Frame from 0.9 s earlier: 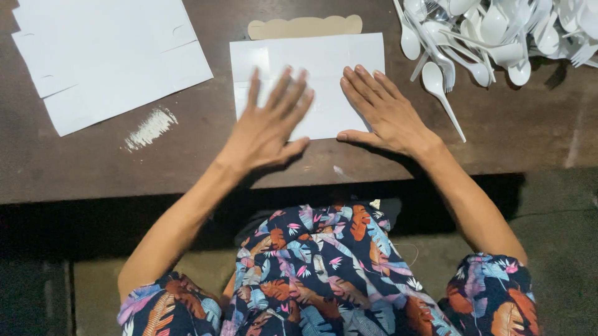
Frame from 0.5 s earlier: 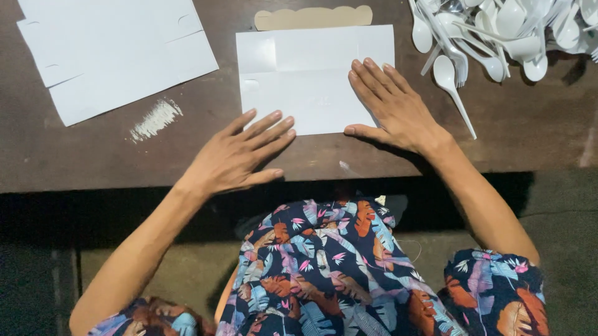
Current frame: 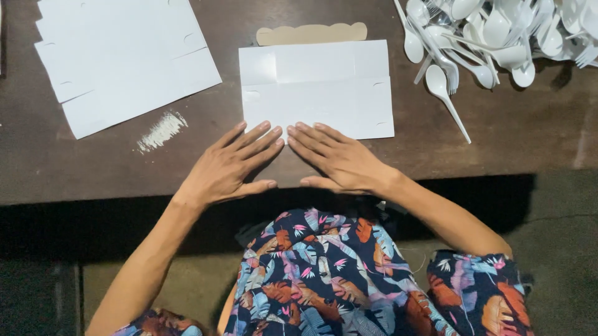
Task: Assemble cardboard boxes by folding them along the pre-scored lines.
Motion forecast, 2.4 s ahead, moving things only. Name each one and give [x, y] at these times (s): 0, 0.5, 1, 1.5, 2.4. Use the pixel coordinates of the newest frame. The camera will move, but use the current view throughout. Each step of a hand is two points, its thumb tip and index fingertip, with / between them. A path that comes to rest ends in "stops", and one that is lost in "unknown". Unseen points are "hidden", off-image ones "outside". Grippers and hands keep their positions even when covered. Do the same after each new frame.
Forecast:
left hand: [280, 187]/[286, 144] [283, 154]/[286, 127] [298, 129]/[300, 28] [285, 73]/[286, 57] [288, 161]/[296, 151]
right hand: [301, 186]/[291, 141] [384, 153]/[383, 127] [363, 58]/[368, 24] outside outside

